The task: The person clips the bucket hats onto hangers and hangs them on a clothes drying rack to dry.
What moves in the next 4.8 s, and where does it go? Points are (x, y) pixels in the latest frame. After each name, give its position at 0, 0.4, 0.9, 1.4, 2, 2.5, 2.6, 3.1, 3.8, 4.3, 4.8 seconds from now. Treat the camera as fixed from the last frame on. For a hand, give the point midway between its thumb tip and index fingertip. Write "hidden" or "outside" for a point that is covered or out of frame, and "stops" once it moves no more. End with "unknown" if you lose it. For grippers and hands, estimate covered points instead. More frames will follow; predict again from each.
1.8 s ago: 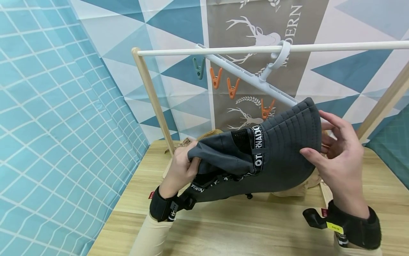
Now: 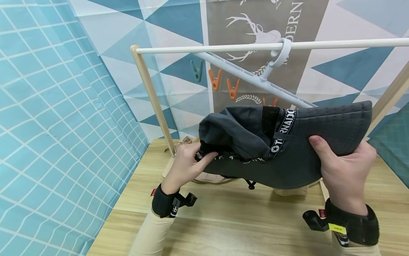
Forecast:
dark gray bucket hat with lettered band: (275, 146) (272, 147) (259, 152) (254, 156) (253, 157) (253, 158) (253, 158) (249, 157) (233, 153) (212, 144) (214, 147)
left hand: (211, 154) (209, 154) (197, 150) (193, 154) (196, 153) (196, 152) (195, 154) (191, 150) (176, 146) (160, 144) (165, 145)
right hand: (317, 128) (315, 131) (333, 129) (300, 142) (297, 150) (301, 150) (300, 151) (297, 152) (301, 151) (312, 147) (312, 146)

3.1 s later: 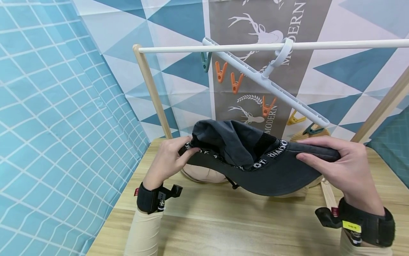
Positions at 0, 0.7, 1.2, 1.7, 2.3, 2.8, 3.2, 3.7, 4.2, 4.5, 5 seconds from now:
dark gray bucket hat with lettered band: (251, 156) (235, 152) (214, 144) (215, 147) (220, 148) (217, 142) stops
tan bucket hat with mesh crown: (305, 183) (305, 183) (305, 183) (305, 183) (305, 183) (305, 183) (305, 183) (305, 183) (303, 164) (307, 164) (311, 165)
left hand: (192, 150) (177, 146) (162, 143) (166, 144) (174, 145) (175, 148) (177, 149) stops
right hand: (299, 152) (303, 151) (314, 147) (314, 147) (314, 147) (314, 146) (325, 137) (324, 120) (318, 121) (326, 120) (345, 119)

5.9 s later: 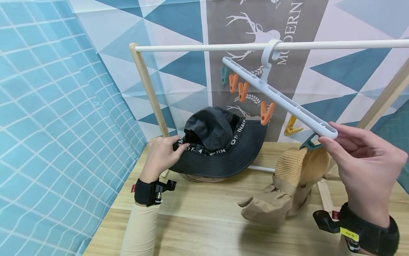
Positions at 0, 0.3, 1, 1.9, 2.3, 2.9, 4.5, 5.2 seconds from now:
dark gray bucket hat with lettered band: (217, 142) (218, 143) (222, 146) (225, 145) (228, 145) (229, 145) (231, 141) (235, 138)
pale blue hanger with colored clips: (263, 87) (260, 87) (252, 88) (246, 82) stops
tan bucket hat with mesh crown: (291, 183) (285, 183) (270, 188) (268, 178) stops
left hand: (177, 149) (181, 148) (186, 147) (190, 146) (195, 144) (195, 147) (197, 148) (198, 136)
right hand: (328, 128) (317, 132) (293, 139) (289, 130) (302, 122) (284, 112) (244, 124) unknown

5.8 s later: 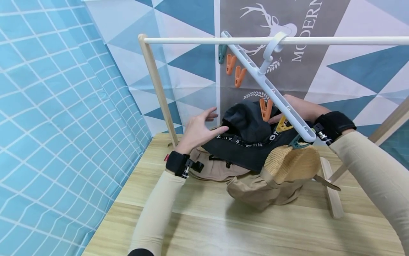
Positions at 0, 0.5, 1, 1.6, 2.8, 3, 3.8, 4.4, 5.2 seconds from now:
dark gray bucket hat with lettered band: (249, 137) (252, 137) (250, 138) (250, 139) (249, 140) (249, 141) (248, 141) (245, 145) (246, 142)
left hand: (218, 117) (239, 120) (236, 124) (237, 124) (236, 125) (235, 126) (233, 127) (231, 127) (235, 121)

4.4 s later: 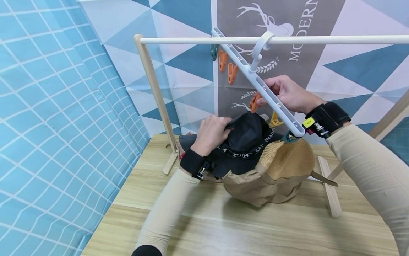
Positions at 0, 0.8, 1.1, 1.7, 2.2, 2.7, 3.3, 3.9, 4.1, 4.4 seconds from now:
left hand: (229, 127) (233, 121) (233, 122) (233, 125) (229, 128) (213, 133) (208, 137) stops
right hand: (252, 100) (251, 98) (251, 98) (253, 98) (266, 95) (288, 95) (291, 101) (303, 107) (310, 110) (309, 115)

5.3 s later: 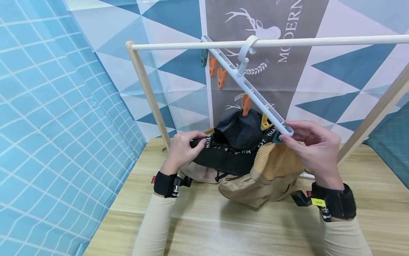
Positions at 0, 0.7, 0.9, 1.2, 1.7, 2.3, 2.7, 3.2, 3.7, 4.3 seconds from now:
dark gray bucket hat with lettered band: (236, 142) (238, 140) (241, 140) (244, 142) (249, 142) (261, 141) (273, 142) (271, 142) stops
pale blue hanger with colored clips: (240, 80) (232, 82) (229, 83) (226, 84) (225, 85) (243, 85) (259, 86) (259, 85) stops
tan bucket hat with mesh crown: (267, 174) (273, 166) (274, 161) (279, 154) (280, 143) (295, 144) (310, 145) (305, 148) (300, 154) (298, 159)
left hand: (202, 139) (210, 146) (213, 150) (218, 155) (226, 163) (240, 162) (253, 163) (252, 163) (249, 163) (249, 163)
right hand: (283, 128) (295, 109) (296, 103) (297, 93) (296, 84) (317, 83) (335, 85) (333, 90) (323, 98) (338, 110)

